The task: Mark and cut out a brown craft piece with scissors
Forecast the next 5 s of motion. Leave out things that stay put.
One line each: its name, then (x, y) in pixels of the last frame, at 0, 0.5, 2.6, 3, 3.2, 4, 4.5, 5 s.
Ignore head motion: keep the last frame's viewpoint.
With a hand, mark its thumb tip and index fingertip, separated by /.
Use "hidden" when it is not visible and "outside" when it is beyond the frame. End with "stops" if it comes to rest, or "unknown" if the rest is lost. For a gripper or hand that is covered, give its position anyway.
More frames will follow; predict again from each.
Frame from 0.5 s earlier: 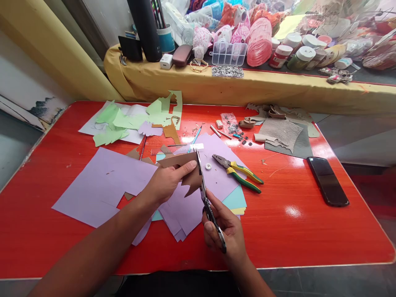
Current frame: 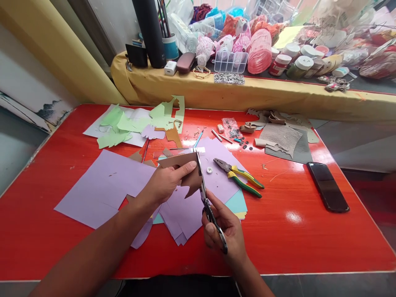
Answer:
black-handled scissors: (206, 200) (205, 195) (204, 193) stops
right hand: (206, 223)/(203, 190) (205, 216)/(203, 184) (207, 219)/(204, 184) (206, 219)/(205, 184) (205, 217)/(203, 183) (208, 218)/(203, 184) (204, 214)/(202, 184) (202, 213)/(201, 184)

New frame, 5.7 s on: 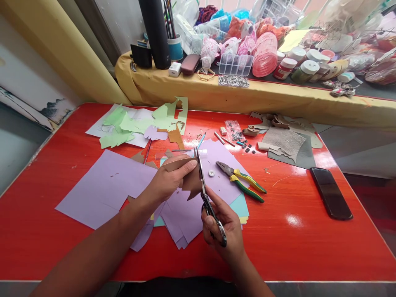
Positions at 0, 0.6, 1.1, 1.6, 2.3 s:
black-handled scissors: (205, 196) (212, 193) (218, 193) (217, 192) (214, 200)
brown craft sheet: (187, 174) (178, 172) (171, 199) (168, 166) (180, 172)
left hand: (196, 160)/(195, 170) (188, 159)/(185, 168) (186, 172)/(192, 167) (192, 171)/(193, 176) (212, 179)/(210, 181)
right hand: (205, 215)/(202, 186) (211, 208)/(210, 183) (216, 207)/(217, 185) (212, 208)/(215, 183) (212, 209)/(213, 186)

